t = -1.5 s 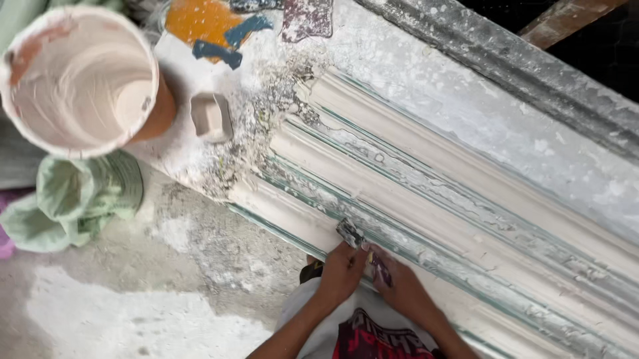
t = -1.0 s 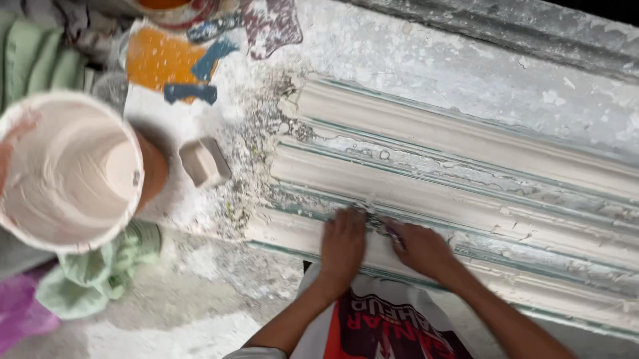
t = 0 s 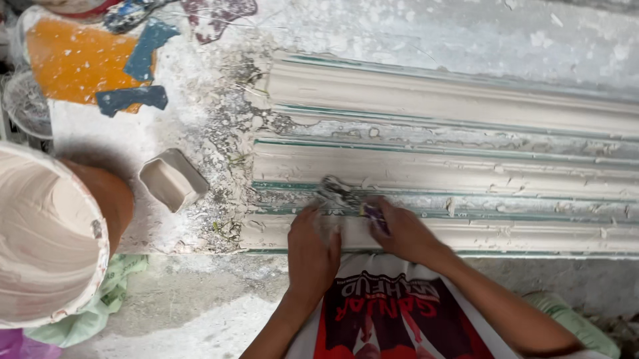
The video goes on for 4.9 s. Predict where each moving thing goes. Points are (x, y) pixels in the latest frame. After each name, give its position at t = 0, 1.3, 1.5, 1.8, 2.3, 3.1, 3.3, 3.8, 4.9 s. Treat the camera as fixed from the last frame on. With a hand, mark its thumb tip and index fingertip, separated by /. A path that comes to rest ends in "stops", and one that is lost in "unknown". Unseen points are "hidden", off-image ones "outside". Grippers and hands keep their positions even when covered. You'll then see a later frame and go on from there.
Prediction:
putty knife with purple handle: (354, 202) (316, 203) (308, 204) (402, 206) (518, 212) (576, 210) (507, 205) (603, 220) (620, 218)
left hand: (341, 226)/(329, 210) (284, 210)/(329, 204) (272, 219)/(317, 209) (384, 221)/(401, 213) (501, 223)/(500, 219) (553, 218)/(559, 210) (495, 217)/(500, 215) (576, 225)/(595, 224) (593, 221)/(602, 222)
right hand: (369, 226)/(362, 204) (519, 240)/(561, 227) (518, 241)/(561, 228) (520, 240)/(561, 225) (516, 243)/(572, 237) (512, 243)/(563, 240) (512, 240)/(568, 237) (560, 267)/(586, 241) (632, 248)/outside

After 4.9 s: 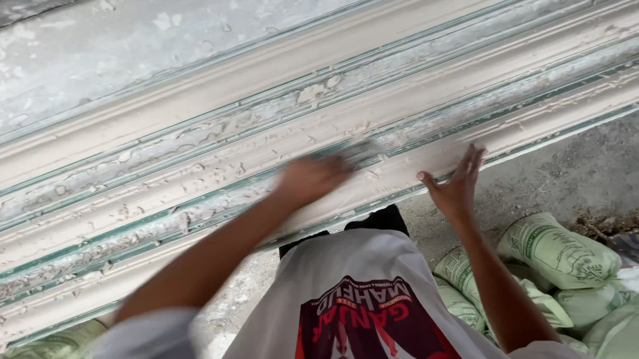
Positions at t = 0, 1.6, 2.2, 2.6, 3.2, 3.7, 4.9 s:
putty knife with purple handle: (349, 158) (418, 110) (502, 100) outside (622, 37) outside outside
left hand: (322, 174)/(332, 171) (413, 125)/(417, 111) (474, 116)/(505, 105) (619, 67)/outside (617, 49)/(609, 39) outside outside
right hand: (416, 174)/(472, 142) (539, 122)/(612, 85) outside outside outside outside outside

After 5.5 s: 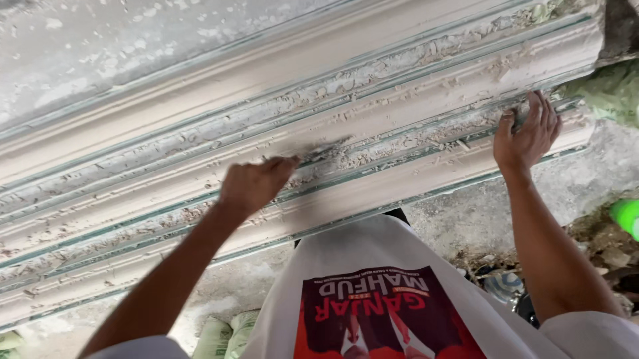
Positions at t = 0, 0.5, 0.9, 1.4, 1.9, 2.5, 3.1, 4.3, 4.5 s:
putty knife with purple handle: (308, 158) (310, 161) (300, 162) (337, 148) (358, 144) (347, 153) (449, 113) (634, 64) (590, 77)
left hand: (290, 178)/(303, 163) (293, 180)/(302, 164) (284, 184)/(294, 164) (311, 170)/(326, 152) (330, 166)/(347, 150) (330, 170)/(330, 163) (423, 140)/(435, 122) (617, 76)/(609, 92) (586, 86)/(583, 90)
right hand: (513, 113)/(530, 92) (515, 113)/(528, 92) (514, 114)/(527, 93) (514, 114)/(526, 95) (515, 110)/(533, 91) (526, 114)/(541, 93) (543, 114)/(555, 96) (505, 132)/(497, 139) (503, 129)/(491, 133)

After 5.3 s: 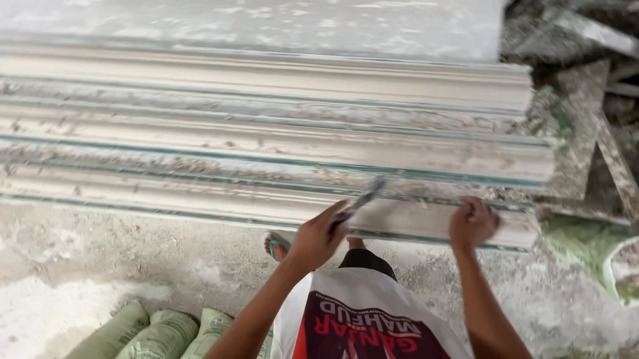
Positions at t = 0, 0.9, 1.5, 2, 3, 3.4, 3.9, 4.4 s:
putty knife with purple handle: (357, 202) outside outside outside outside outside outside outside
left hand: (346, 227)/(349, 204) outside outside outside outside outside outside outside
right hand: (467, 207)/(460, 202) (77, 167)/(92, 172) outside outside outside outside outside outside

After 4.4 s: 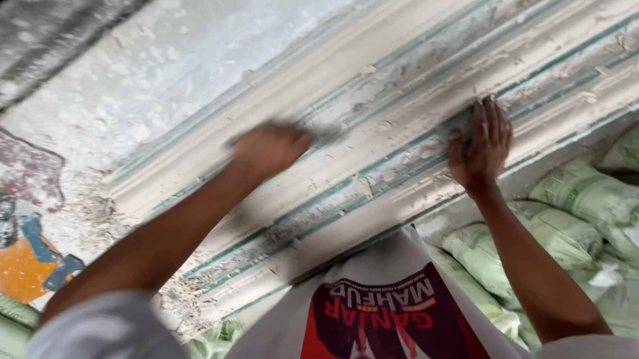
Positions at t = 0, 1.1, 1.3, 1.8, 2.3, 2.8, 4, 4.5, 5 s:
putty knife with purple handle: (308, 137) outside (519, 3) outside outside outside (599, 227) (396, 240) (332, 151)
left hand: (293, 154)/(305, 140) outside (523, 10)/(509, 3) outside outside outside (620, 236)/(614, 222) (404, 245)/(414, 231) (312, 166)/(308, 159)
right hand: (454, 131)/(475, 101) outside outside outside outside outside outside (436, 233)/(395, 224) (342, 160)/(330, 146)

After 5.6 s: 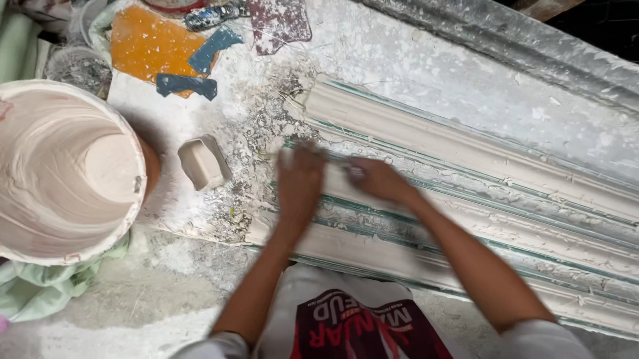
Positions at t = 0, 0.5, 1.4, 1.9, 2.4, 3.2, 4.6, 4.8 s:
putty knife with purple handle: (339, 162) (284, 155) (492, 203) (537, 234) (507, 206) (587, 248) outside outside
left hand: (313, 169)/(318, 156) (305, 172)/(306, 176) (471, 210)/(473, 209) (516, 234)/(520, 239) (507, 210)/(501, 198) (571, 244)/(590, 246) outside outside
right hand: (351, 178)/(342, 165) (306, 199)/(298, 168) (507, 259)/(526, 252) (507, 259)/(523, 257) (604, 288)/(627, 286) (614, 292)/(632, 285) outside outside

